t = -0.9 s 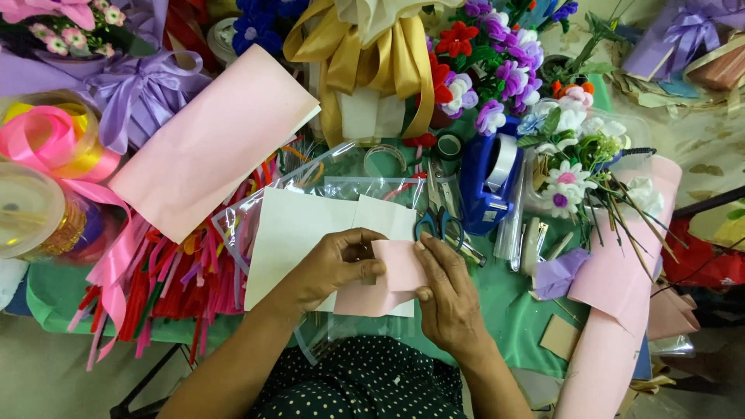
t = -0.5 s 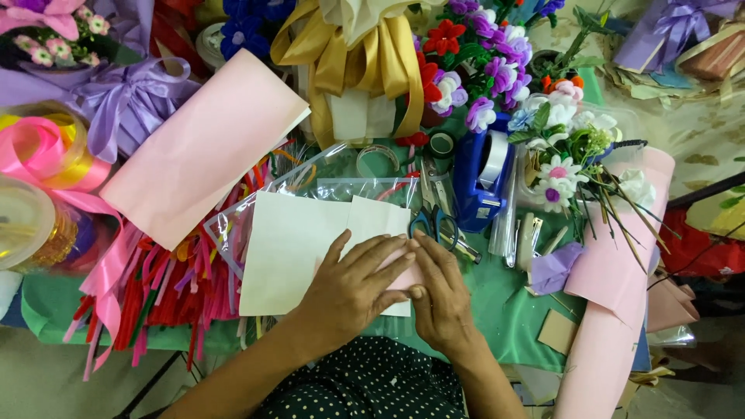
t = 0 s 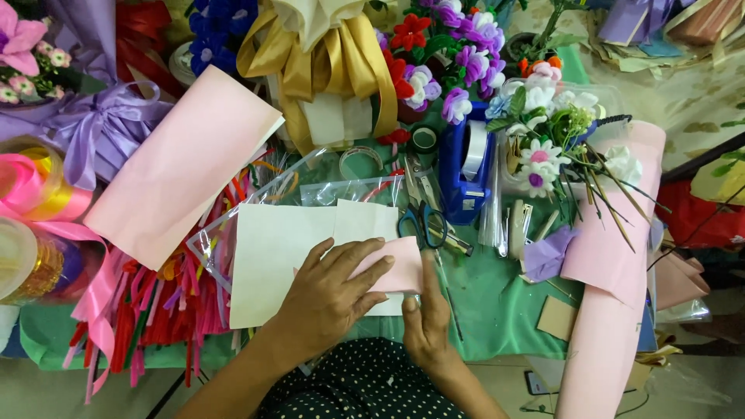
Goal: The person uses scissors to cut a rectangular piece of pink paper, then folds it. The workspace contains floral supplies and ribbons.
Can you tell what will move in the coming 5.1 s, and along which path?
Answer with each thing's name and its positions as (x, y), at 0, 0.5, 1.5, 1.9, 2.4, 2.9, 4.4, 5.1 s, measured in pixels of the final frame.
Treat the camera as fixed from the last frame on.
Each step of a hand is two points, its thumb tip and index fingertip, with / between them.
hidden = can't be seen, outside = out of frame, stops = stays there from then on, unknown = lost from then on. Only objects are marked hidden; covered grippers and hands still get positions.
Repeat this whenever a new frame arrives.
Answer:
small pink paper piece: (390, 268) (392, 268) (378, 276) (370, 277) (373, 269) (384, 273) (372, 245) (376, 247)
left hand: (384, 294)/(391, 260) (387, 294)/(392, 258) (388, 295)/(382, 248) (385, 322)/(379, 247) (386, 300)/(377, 262) (369, 289)/(385, 256) (373, 272)/(363, 236) (326, 268)/(364, 231)
right hand: (412, 302)/(431, 260) (409, 299)/(416, 260) (386, 291)/(385, 237) (385, 294)/(386, 240) (382, 291)/(382, 237) (386, 294)/(382, 237) (387, 305)/(406, 252) (368, 311)/(394, 270)

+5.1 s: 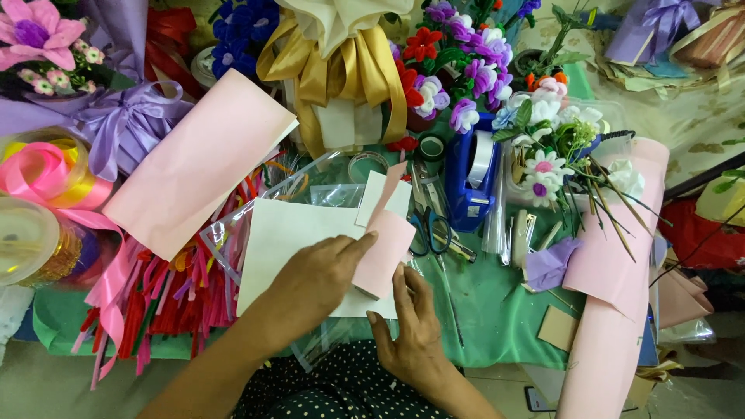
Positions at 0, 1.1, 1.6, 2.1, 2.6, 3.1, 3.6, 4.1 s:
small pink paper piece: (383, 248) (386, 239) (388, 238) (382, 256) (365, 265) (363, 268) (378, 263) (397, 261)
left hand: (334, 267)/(372, 233) (381, 273)/(370, 229) (385, 273)/(376, 232) (400, 278)/(366, 228) (395, 292)/(339, 239) (352, 277)/(353, 259) (388, 278)/(379, 245) (391, 292)/(386, 252)
right hand: (373, 310)/(400, 270) (399, 272)/(403, 243) (401, 273)/(403, 247) (393, 265)/(383, 237) (361, 259)/(357, 242) (364, 263)/(356, 221) (375, 327)/(391, 251) (376, 334)/(404, 266)

